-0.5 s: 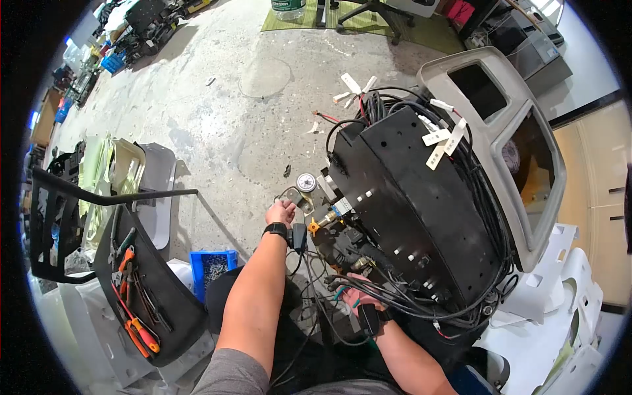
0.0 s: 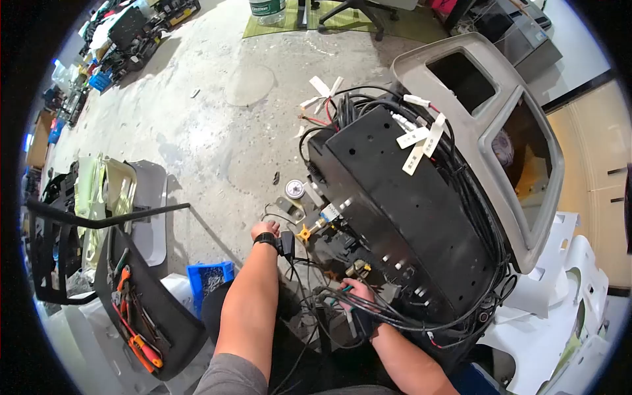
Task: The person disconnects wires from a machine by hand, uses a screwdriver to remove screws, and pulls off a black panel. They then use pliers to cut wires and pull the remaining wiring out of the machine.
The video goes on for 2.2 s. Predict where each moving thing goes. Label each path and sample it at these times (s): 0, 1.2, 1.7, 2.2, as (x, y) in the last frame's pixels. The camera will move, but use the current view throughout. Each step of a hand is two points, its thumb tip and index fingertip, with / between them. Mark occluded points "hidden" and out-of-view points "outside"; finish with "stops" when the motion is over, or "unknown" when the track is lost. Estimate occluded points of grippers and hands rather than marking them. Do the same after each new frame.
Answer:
green-handled cutting pliers: (346, 289) outside outside (466, 390)
right hand: (347, 279)/(343, 283) outside unknown

